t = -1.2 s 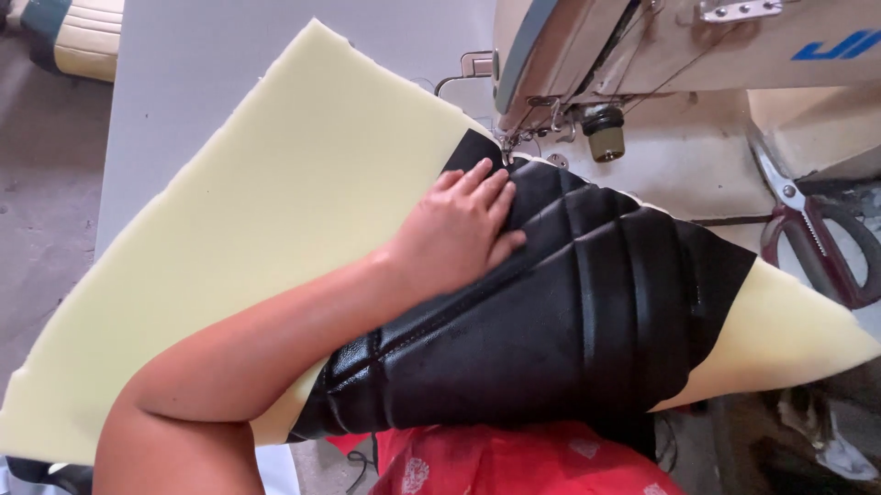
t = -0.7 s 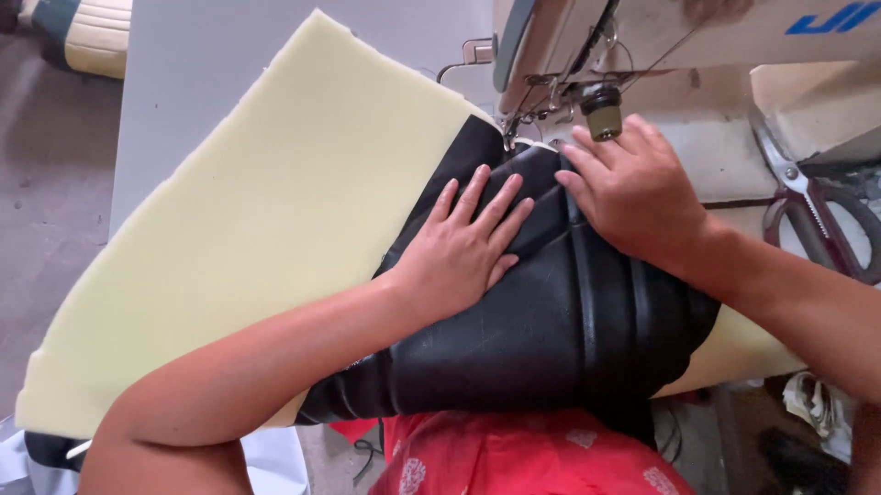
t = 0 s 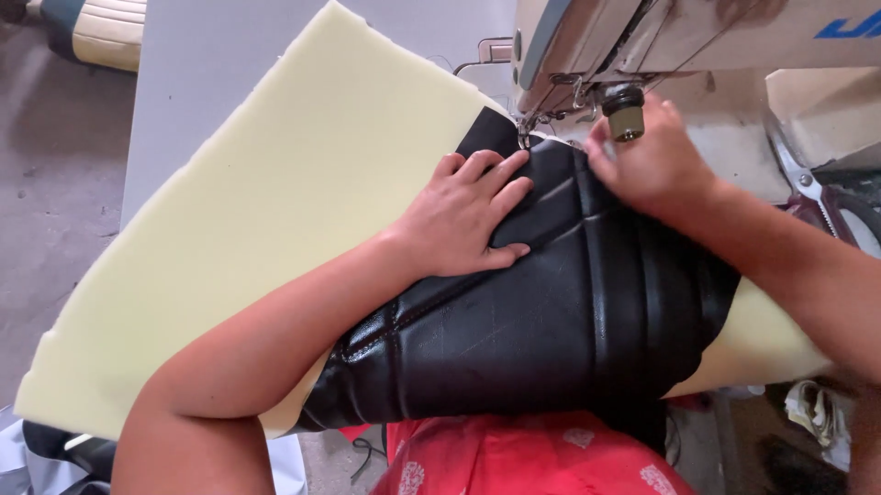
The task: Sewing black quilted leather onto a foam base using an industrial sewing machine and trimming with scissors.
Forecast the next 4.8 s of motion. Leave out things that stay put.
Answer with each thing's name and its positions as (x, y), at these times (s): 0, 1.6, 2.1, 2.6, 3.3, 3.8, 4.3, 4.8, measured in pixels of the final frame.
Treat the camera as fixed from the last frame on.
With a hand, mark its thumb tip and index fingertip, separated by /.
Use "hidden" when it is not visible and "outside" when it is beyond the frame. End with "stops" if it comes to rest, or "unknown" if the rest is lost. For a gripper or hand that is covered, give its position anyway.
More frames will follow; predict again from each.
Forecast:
black quilted leather panel on yellow foam: (482, 289) (456, 236) (439, 198) (430, 185) (417, 156) (406, 109) (392, 75) (381, 57)
left hand: (525, 254)/(523, 185) (524, 287)/(500, 173) (530, 281)/(501, 153) (533, 247)/(494, 119) (502, 291)/(491, 163) (499, 310)/(500, 179) (495, 249)/(494, 120) (508, 202)/(485, 87)
right hand: (588, 141)/(612, 134) (599, 85)/(647, 88) unknown

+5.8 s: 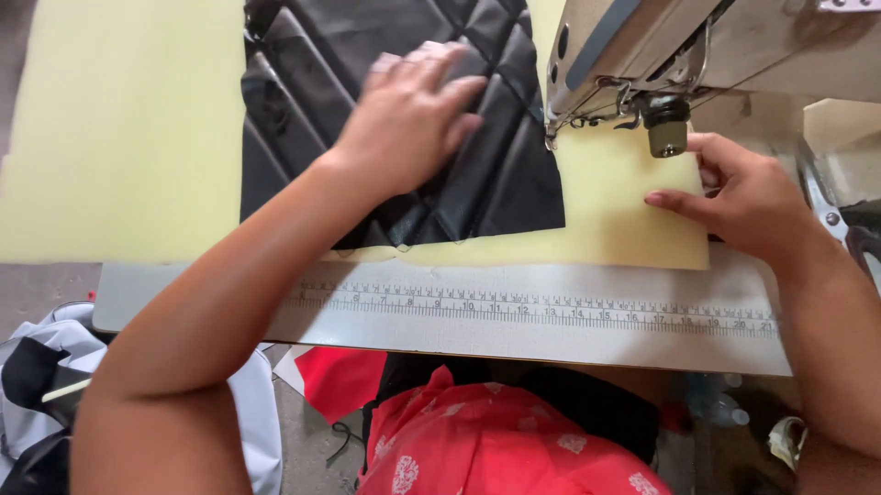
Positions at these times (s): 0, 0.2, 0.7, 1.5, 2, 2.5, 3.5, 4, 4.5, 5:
black quilted leather panel on yellow foam: (385, 83) (387, 76) (385, 75) (397, 73) (372, 79) (343, 103) (351, 58) (326, 94) (317, 110) (319, 252)
left hand: (473, 122)/(471, 78) (512, 141)/(525, 101) (508, 142)/(528, 108) (508, 233)/(530, 137) (529, 216)/(530, 126) (498, 239)/(492, 137) (449, 166)/(462, 69) (218, 345)/(265, 208) (218, 334)/(224, 301) (515, 377)/(517, 367)
right hand: (655, 199)/(667, 154) (657, 197)/(679, 151) (657, 198)/(676, 148) (659, 200)/(675, 147) (663, 184)/(694, 113) (670, 162)/(695, 106) (691, 155)/(725, 93) (682, 168)/(715, 104) (662, 180)/(669, 147) (576, 298)/(587, 267)

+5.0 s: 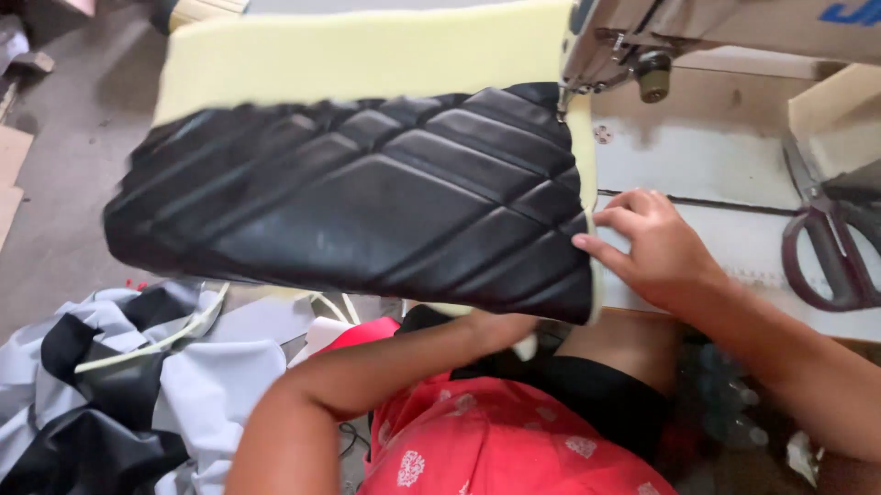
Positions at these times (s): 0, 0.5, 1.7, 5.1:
black quilted leather panel on yellow foam: (358, 206) (422, 248) (489, 263) (493, 172)
left hand: (526, 346)/(528, 339) (545, 186)/(548, 160) (532, 217)/(535, 137) (572, 151)/(556, 56)
right hand: (584, 240)/(595, 218) (603, 255)/(609, 202) (629, 233)/(631, 194) (851, 192)/(846, 198)

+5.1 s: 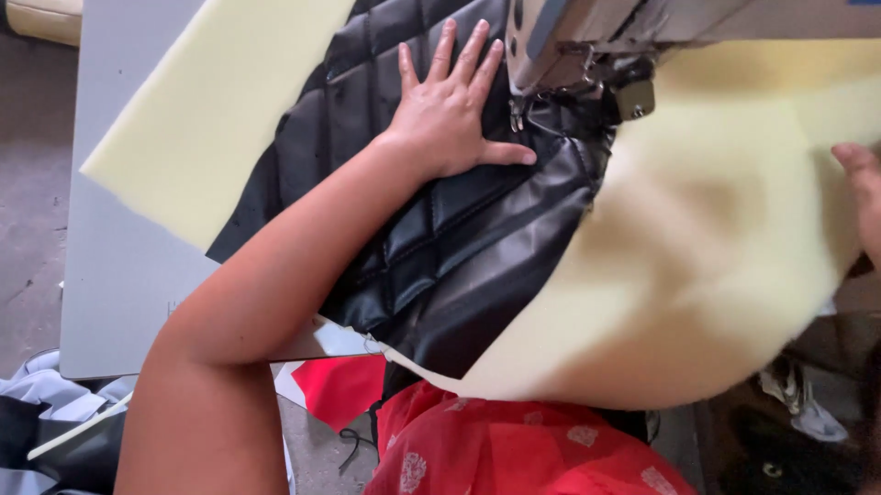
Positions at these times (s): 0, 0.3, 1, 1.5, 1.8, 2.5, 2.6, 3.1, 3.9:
black quilted leather panel on yellow foam: (447, 179) (441, 146) (440, 151) (433, 137) (424, 95) (404, 52) (405, 45) (387, 28) (360, 82)
left hand: (536, 159)/(499, 41) (537, 151)/(499, 38) (530, 301)/(511, 165) (522, 284)/(481, 146) (516, 240)/(475, 101) (486, 190)/(486, 47) (487, 181)/(484, 38) (444, 87)/outside (501, 211)/(521, 170)
right hand: (826, 144)/(820, 149) (831, 187)/(863, 216) (693, 195)/(680, 172) (689, 177)/(736, 107) (683, 122)/(744, 52) (678, 48)/(738, 27) (691, 41)/(758, 16) (696, 133)/(770, 43) (559, 195)/(533, 171)

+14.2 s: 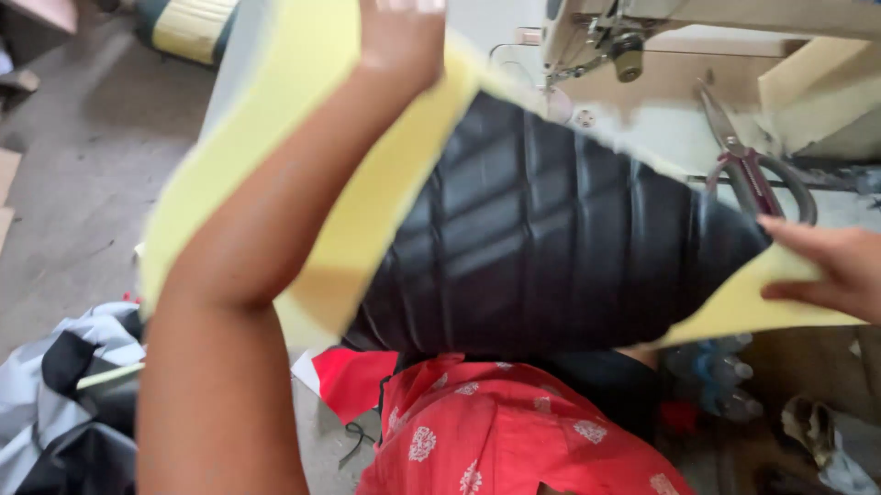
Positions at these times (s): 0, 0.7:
left hand: (425, 47)/(431, 18) (505, 131)/(503, 131)
right hand: (768, 296)/(760, 218) (599, 206)/(592, 169)

